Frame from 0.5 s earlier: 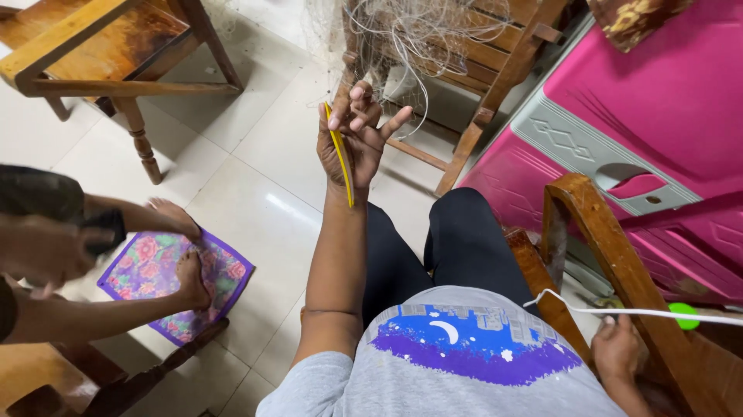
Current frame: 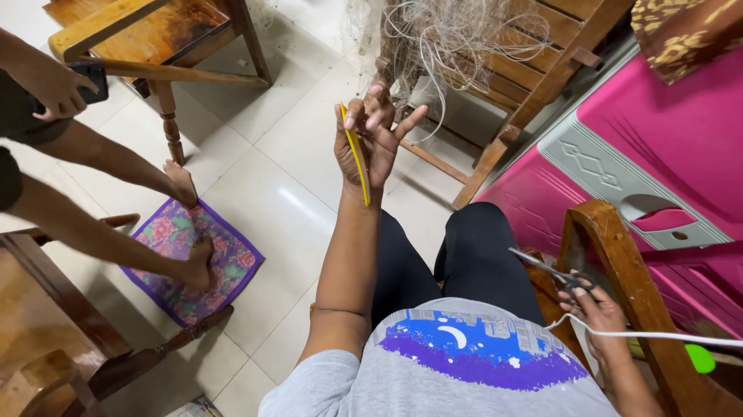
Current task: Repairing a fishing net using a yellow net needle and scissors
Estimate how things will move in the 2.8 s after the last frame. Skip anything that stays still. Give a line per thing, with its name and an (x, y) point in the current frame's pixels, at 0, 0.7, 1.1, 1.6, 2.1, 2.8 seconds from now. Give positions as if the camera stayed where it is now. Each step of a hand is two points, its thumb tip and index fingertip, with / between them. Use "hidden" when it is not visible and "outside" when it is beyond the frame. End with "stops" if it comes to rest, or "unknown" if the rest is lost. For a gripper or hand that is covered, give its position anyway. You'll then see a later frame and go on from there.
metal scissors with black handles: (557, 275) (527, 259) (519, 199) (451, 165) (444, 161) (429, 166)
yellow net needle: (358, 155) (350, 151) (348, 152) (345, 156) (348, 158) (339, 158)
left hand: (338, 107)/(349, 129) (333, 104)/(345, 124) (333, 104)/(341, 126) (326, 110)/(340, 133) (323, 114)/(340, 137) (310, 116)/(325, 139)
right hand: (575, 289)/(573, 274) (540, 279)/(540, 255) (525, 215)/(516, 195) (476, 201)/(456, 179) (474, 188)/(454, 174) (461, 194)/(444, 187)

